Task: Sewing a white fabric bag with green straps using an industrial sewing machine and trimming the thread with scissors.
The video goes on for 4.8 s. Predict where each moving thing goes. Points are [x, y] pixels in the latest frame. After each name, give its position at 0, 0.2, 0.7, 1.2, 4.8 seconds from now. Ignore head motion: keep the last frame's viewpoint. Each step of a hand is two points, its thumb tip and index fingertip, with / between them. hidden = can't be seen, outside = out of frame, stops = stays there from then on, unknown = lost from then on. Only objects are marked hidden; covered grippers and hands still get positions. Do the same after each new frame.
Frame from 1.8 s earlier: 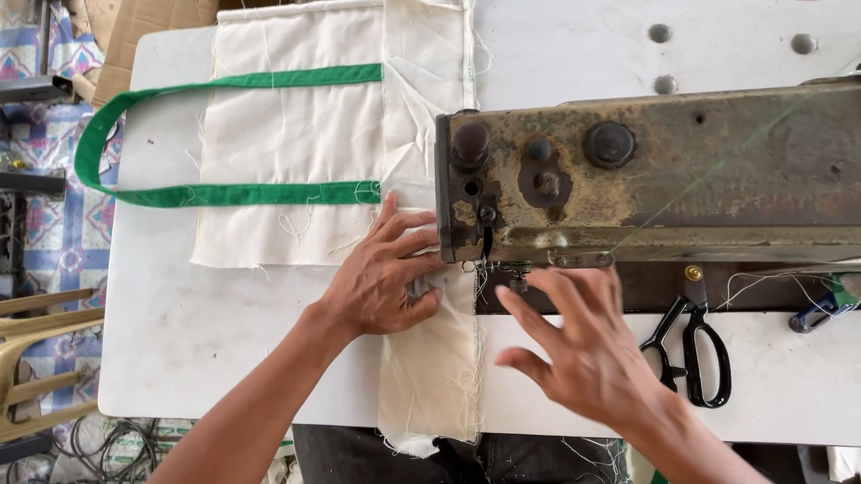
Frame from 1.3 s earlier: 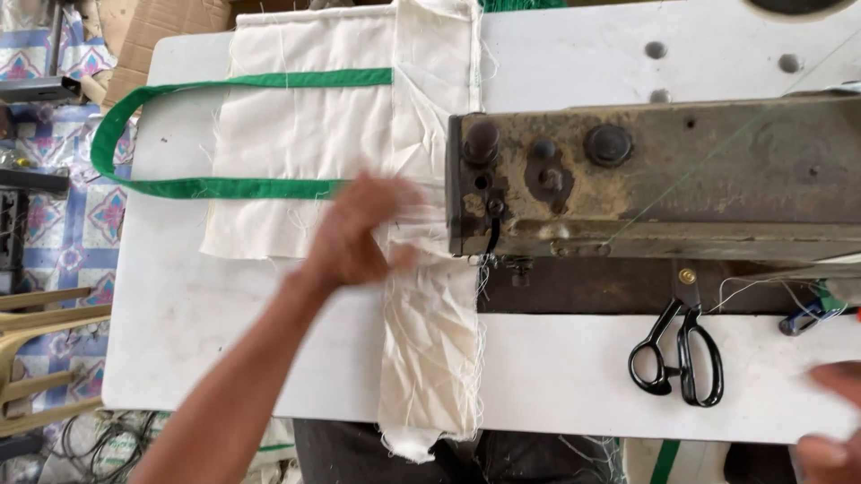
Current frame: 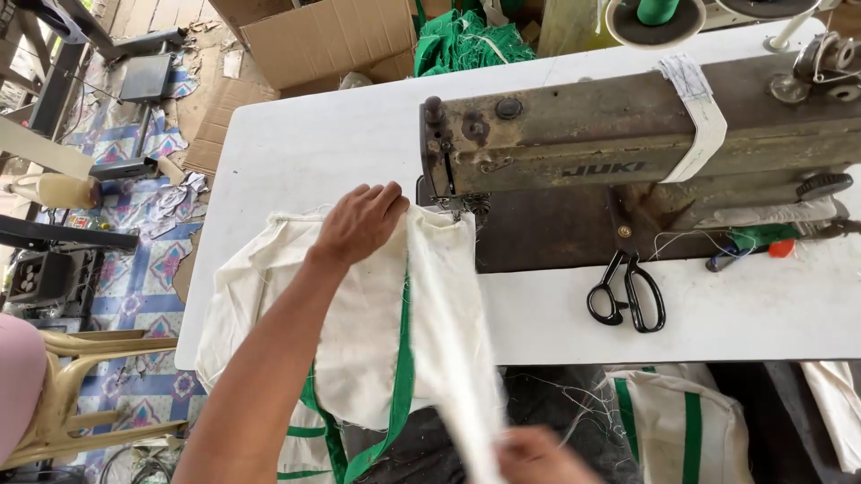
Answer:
left hand: [394, 204]/[395, 210] [395, 200]/[396, 207] [418, 253]/[398, 213] [423, 240]/[401, 204] [393, 228]/[416, 213]
right hand: [521, 449]/[505, 431] [436, 441]/[447, 455] [427, 434]/[471, 445] [469, 442]/[484, 459] [461, 442]/[469, 436]

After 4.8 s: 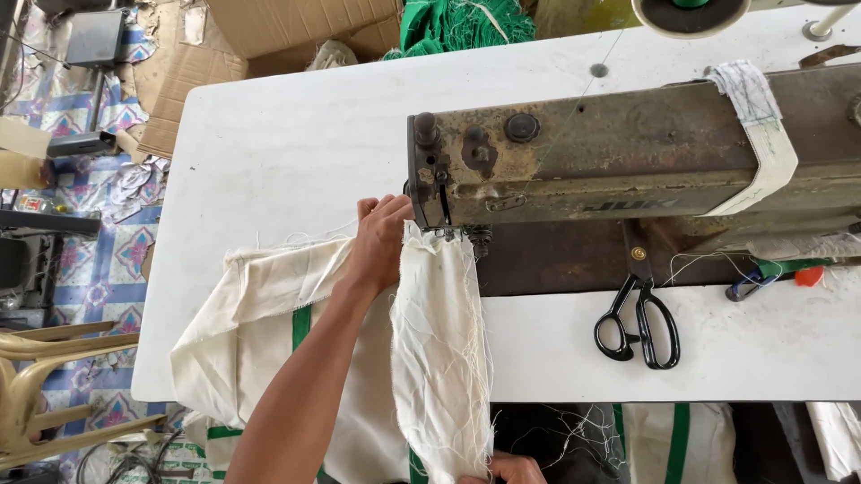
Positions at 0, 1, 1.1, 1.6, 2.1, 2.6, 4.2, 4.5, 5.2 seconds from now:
white fabric bag with green straps: [347, 352] [347, 349] [344, 349] [344, 344] [347, 348] [346, 327] [329, 377] [329, 377] [347, 364]
left hand: [380, 248]/[406, 232] [443, 288]/[445, 254] [443, 289]/[445, 256] [453, 324]/[445, 262] [451, 322]/[442, 257] [446, 301]/[439, 237] [429, 466]/[423, 390] outside outside/[444, 474]
right hand: [455, 483]/[463, 472] [453, 480]/outside [451, 483]/outside outside outside [448, 474]/outside outside unknown

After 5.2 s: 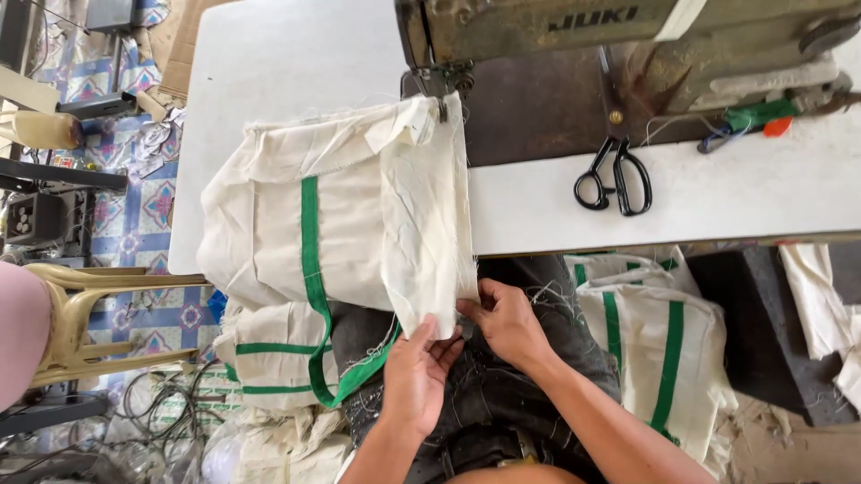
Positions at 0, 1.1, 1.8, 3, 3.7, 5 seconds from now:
white fabric bag with green straps: [347, 215] [351, 212] [345, 216] [334, 216] [334, 225] [329, 179]
left hand: [430, 317]/[433, 306] [446, 322]/[440, 322] [451, 326]/[438, 333] [449, 325]/[428, 331] [220, 288]/[220, 297] [422, 148]/[426, 94]
right hand: [460, 305]/[466, 302] [462, 327]/[466, 314] [458, 325]/[468, 305] [448, 324]/[439, 317] [441, 310]/[437, 312] [449, 288]/[434, 276]

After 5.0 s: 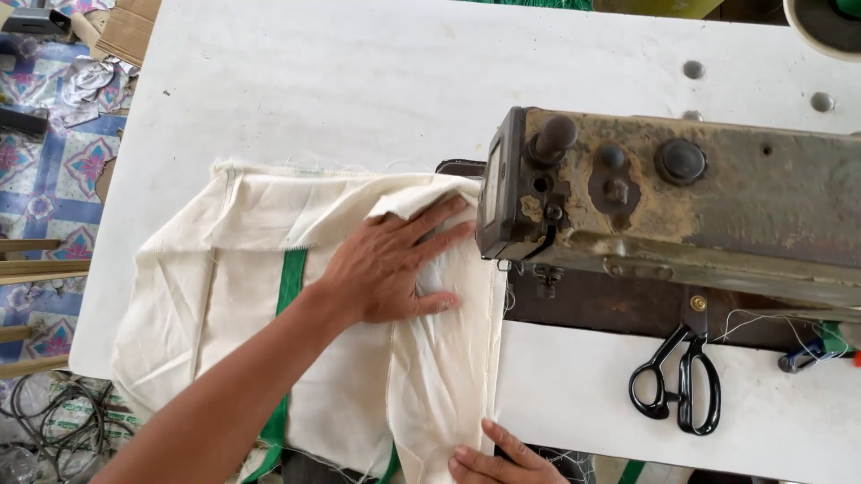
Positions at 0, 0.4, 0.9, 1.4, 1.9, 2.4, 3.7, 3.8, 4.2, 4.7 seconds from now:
white fabric bag with green straps: [323, 323] [315, 282] [318, 263] [331, 220] [332, 232] [328, 199] [328, 166] [330, 167] [339, 161] [331, 129]
left hand: [457, 297]/[472, 219] [463, 243]/[475, 171] [453, 335]/[477, 275] [465, 296]/[475, 245] [473, 315]/[483, 261] [466, 294]/[481, 251] [473, 288]/[473, 284] [473, 288]/[474, 284] [458, 341]/[474, 299] [454, 298]/[465, 270]
right hand: outside/[443, 472] [468, 433]/[453, 431] [474, 414]/[454, 413] [473, 371]/[468, 365] [493, 362]/[484, 354] [486, 343]/[478, 341] [487, 299]/[480, 285] [487, 300]/[477, 285] [477, 373]/[492, 306] [534, 369]/[549, 303]

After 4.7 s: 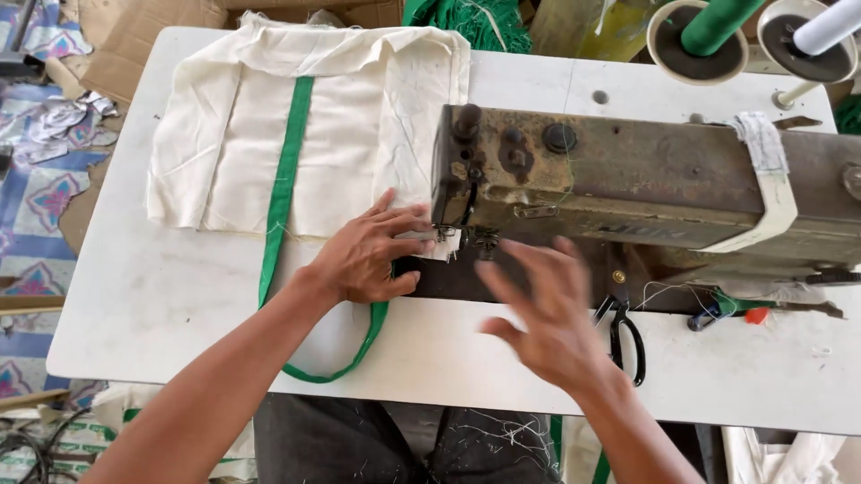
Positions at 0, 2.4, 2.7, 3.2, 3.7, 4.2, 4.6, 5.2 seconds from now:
white fabric bag with green straps: [312, 137] [219, 264] [228, 271] [205, 269] [206, 264] [235, 292] [251, 300] [265, 328]
black-handled scissors: [619, 309] [616, 313] [547, 334] [415, 373] [415, 364] [421, 387] [428, 400] [424, 409]
left hand: [419, 278]/[428, 255] [365, 305]/[338, 233] [374, 319]/[338, 234] [358, 317]/[303, 216] [357, 317]/[302, 220] [388, 378]/[340, 267] [398, 405]/[350, 289] [407, 453]/[365, 332]
right hand: [487, 324]/[495, 268] [613, 355]/[629, 319] unknown

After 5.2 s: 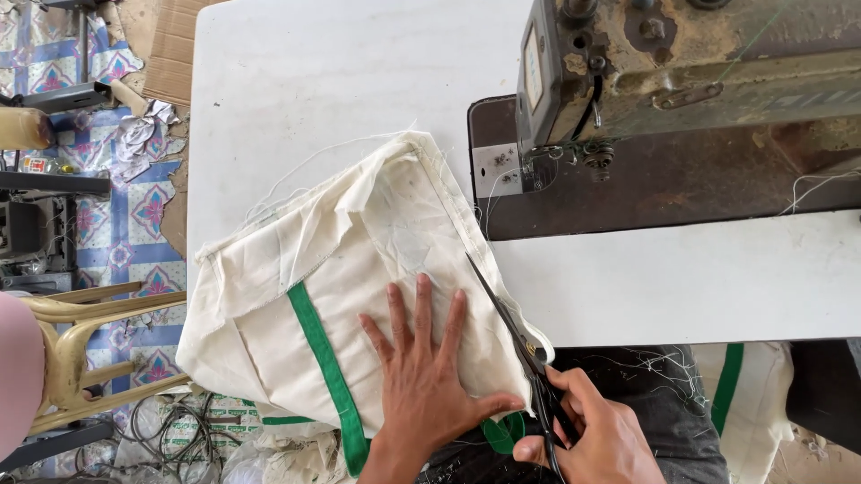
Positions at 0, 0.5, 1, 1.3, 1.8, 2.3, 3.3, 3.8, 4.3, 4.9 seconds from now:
white fabric bag with green straps: [361, 298] [355, 319] [365, 331] [368, 333] [386, 340] [397, 353] [400, 355] [330, 231] [317, 236] [333, 247]
black-handled scissors: [531, 360] [526, 367] [527, 368] [525, 364] [531, 362] [532, 352] [533, 342] [585, 401] [537, 361] [551, 378]
left hand: [524, 405]/[461, 290] [448, 272]/[420, 219] [462, 294]/[433, 239] [465, 301]/[436, 246] [489, 323]/[460, 269] [506, 347]/[480, 293] [491, 340]/[471, 298] [404, 283]/[427, 248] [450, 254]/[444, 260] [476, 300]/[478, 298]
right hand: [513, 439]/[546, 378] [512, 433]/[545, 389] [505, 443]/[542, 391] [505, 450]/[537, 394] [504, 446]/[545, 385] [513, 436]/[545, 377] [512, 401]/[536, 364] [601, 432]/[594, 454] [561, 423]/[548, 403] [559, 447]/[569, 394]

